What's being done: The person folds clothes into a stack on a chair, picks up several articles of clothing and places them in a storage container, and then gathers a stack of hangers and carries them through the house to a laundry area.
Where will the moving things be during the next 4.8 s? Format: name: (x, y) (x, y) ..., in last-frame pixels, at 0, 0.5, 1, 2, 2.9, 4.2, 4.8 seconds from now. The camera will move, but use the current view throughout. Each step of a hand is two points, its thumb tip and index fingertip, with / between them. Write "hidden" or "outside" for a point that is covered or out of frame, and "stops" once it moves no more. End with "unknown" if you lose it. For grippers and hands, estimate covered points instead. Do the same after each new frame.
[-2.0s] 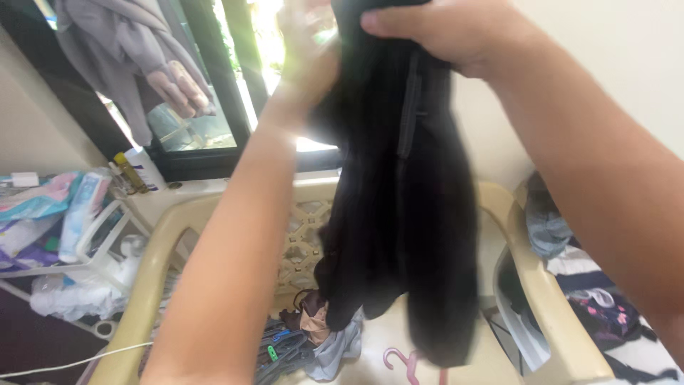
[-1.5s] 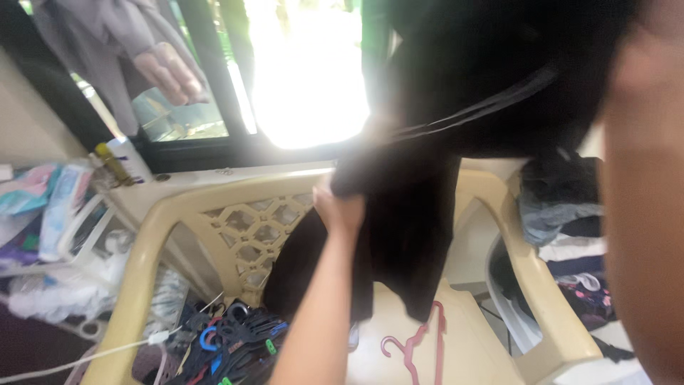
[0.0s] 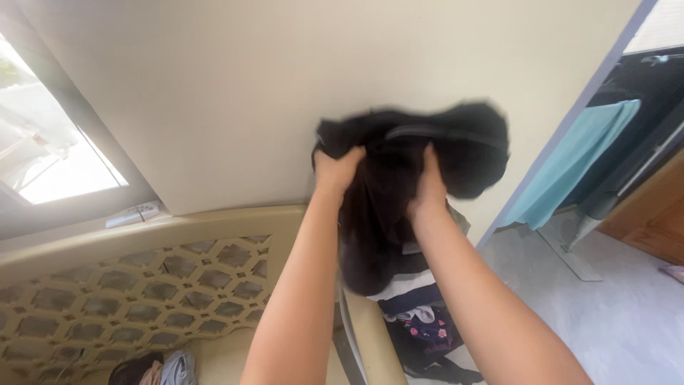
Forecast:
black garment: (401, 176) (388, 219) (417, 206) (417, 206) hidden hidden hidden
bundle of gray, cream and brown clothes: (158, 370) (158, 370) (158, 370) (158, 370) (194, 349) outside hidden
left hand: (363, 147)/(346, 136) (364, 194)/(346, 188) (252, 210)/(260, 207) (141, 349)/(129, 345) (190, 349)/(168, 343) unknown
right hand: (431, 141)/(405, 142) (401, 211)/(417, 224) (298, 226)/(309, 215) (127, 368)/(144, 344) outside/(200, 342) outside unknown

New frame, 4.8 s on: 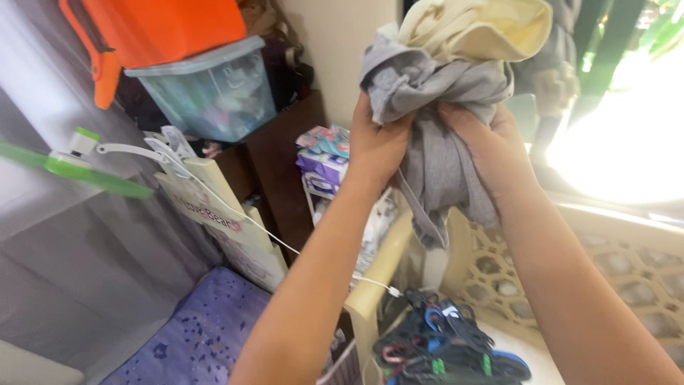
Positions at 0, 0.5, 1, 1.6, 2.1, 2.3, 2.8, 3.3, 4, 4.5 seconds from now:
bundle of gray, cream and brown clothes: (449, 107) (325, 88) (224, 100) (203, 137) (203, 151) (201, 147) (211, 102) (207, 114) (186, 124) (199, 160)
cream-front drawer: (208, 203) (208, 203) (208, 203) (208, 203) (208, 203) (208, 203) (208, 214) (212, 216) (202, 217) (187, 213)
left hand: (415, 100)/(397, 70) (289, 106)/(293, 89) (209, 121)/(199, 110) (195, 122)/(166, 110) (189, 133)/(181, 129) (184, 168)/(194, 170) (213, 161)/(182, 180) (196, 178)/(192, 184) (205, 176)/(171, 194) (186, 171)/(182, 169)
right hand: (448, 107)/(445, 87) (331, 85)/(332, 66) (232, 97)/(240, 60) (205, 156)/(205, 129) (190, 162)/(197, 134) (205, 149)/(198, 128) (235, 100)/(232, 83) (237, 114)/(221, 97) (207, 126)/(190, 109) (193, 164)/(202, 157)

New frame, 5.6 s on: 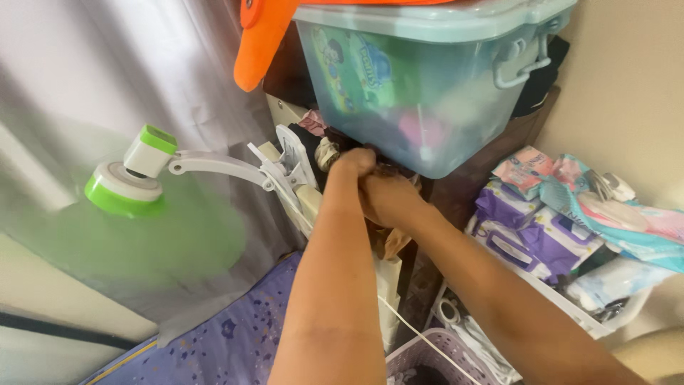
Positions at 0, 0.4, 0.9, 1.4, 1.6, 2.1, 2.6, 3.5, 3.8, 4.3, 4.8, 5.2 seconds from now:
bundle of gray, cream and brown clothes: (358, 171) (374, 192) (358, 161) (362, 165) (359, 160) (347, 180) hidden hidden (335, 153) (354, 163) (345, 162) (355, 162)
cream-front drawer: (305, 219) (305, 219) (305, 219) (305, 219) (305, 219) (305, 219) (305, 219) (305, 219) (314, 222) (319, 233) (314, 229) (324, 225)
left hand: (371, 164)/(364, 158) (361, 171)/(360, 150) (343, 124)/(346, 124) (349, 149)/(328, 132) (346, 147)/(323, 139) (351, 153)/(350, 159) (327, 93)/(312, 112) (339, 139)/(323, 137) (337, 168)/(337, 162) (334, 189)/(303, 192) (327, 185)/(298, 187) (339, 182)/(329, 177)
right hand: (363, 197)/(365, 184) (383, 227)/(419, 214) (356, 177)/(346, 154) (358, 167)/(355, 155) (363, 168)/(360, 158) (361, 177)/(359, 174) (336, 158)/(338, 159) (330, 149)/(336, 152) (342, 194)/(336, 174) (366, 212)/(368, 189) (354, 193)/(357, 182) (357, 210)/(361, 197)

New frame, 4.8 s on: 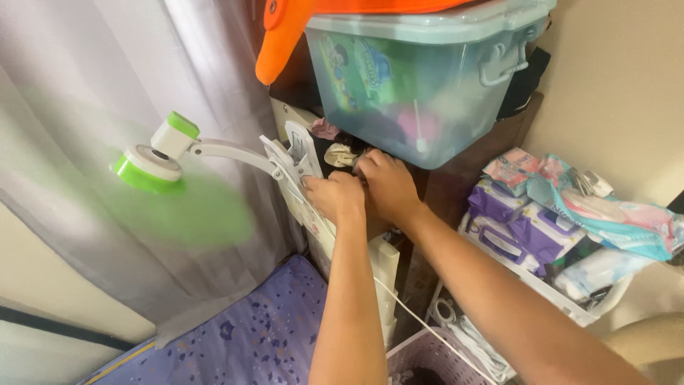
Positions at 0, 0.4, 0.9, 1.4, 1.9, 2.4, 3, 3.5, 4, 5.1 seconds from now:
cream-front drawer: (317, 219) (327, 215) (329, 208) (326, 210) (334, 216) (334, 216) (334, 216) hidden hidden hidden
left hand: (331, 176)/(303, 179) (342, 173)/(332, 170) (359, 160)/(346, 158) (377, 162)/(347, 167) (378, 157)/(382, 158) (462, 148)/(528, 103) (652, 224)/outside unknown
right hand: (356, 182)/(359, 172) (359, 197)/(362, 186) (376, 189)/(384, 177) (374, 186)/(377, 171) (407, 200)/(411, 181) outside unknown

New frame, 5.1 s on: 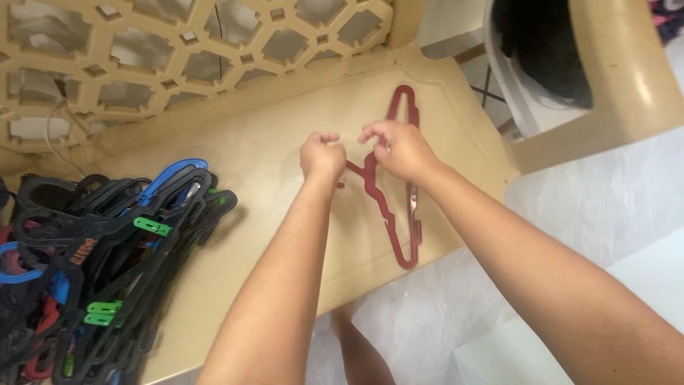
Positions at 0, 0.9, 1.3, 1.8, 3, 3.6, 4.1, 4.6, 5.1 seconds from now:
dark red hanger: (393, 180) (354, 148) (301, 147) (167, 257) (177, 211) outside outside outside outside
black hanger: hidden hidden hidden (103, 243) (129, 227) (55, 200) outside outside outside
black hanger: hidden hidden hidden hidden hidden (75, 291) (75, 291) (75, 291) (167, 241)
left hand: (339, 143)/(337, 138) (326, 104)/(323, 98) (228, 68)/(228, 57) (44, 199)/(25, 190) (86, 185)/(89, 187) (33, 129)/(84, 123) outside outside outside
right hand: (380, 147)/(364, 137) (359, 132)/(350, 105) (292, 126)/(283, 116) (157, 217)/(166, 220) (142, 231)/(192, 206) (86, 188)/(69, 126) outside outside (117, 221)/(163, 196)

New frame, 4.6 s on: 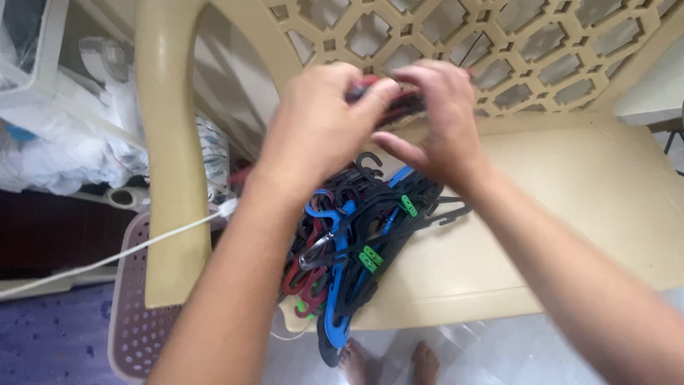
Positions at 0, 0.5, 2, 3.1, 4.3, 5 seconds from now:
dark red hanger: (369, 107) (331, 145) (349, 127) (277, 170) (263, 204) (265, 177)
black hanger: (374, 112) (354, 145) (361, 135) (293, 171) (269, 202) (286, 169)
black hanger: (385, 214) (385, 220) (386, 143) (318, 165) (280, 199) (301, 156)
black hanger with green clips: (387, 232) (387, 232) (387, 232) (394, 211) (293, 180) (325, 108)
blue hanger: (342, 235) (342, 235) (342, 235) (342, 235) (352, 230) (480, 85)
left hand: (399, 91)/(371, 99) (344, 106)/(339, 85) (398, 34)/(383, 31) (299, 97)/(298, 98) (304, 107)/(302, 102) (278, 30)/(284, 29)
right hand: (379, 138)/(399, 95) (360, 195)/(383, 188) (389, 118)/(383, 103) (404, 203)/(387, 183) (370, 213)/(355, 195) (482, 88)/(479, 75)

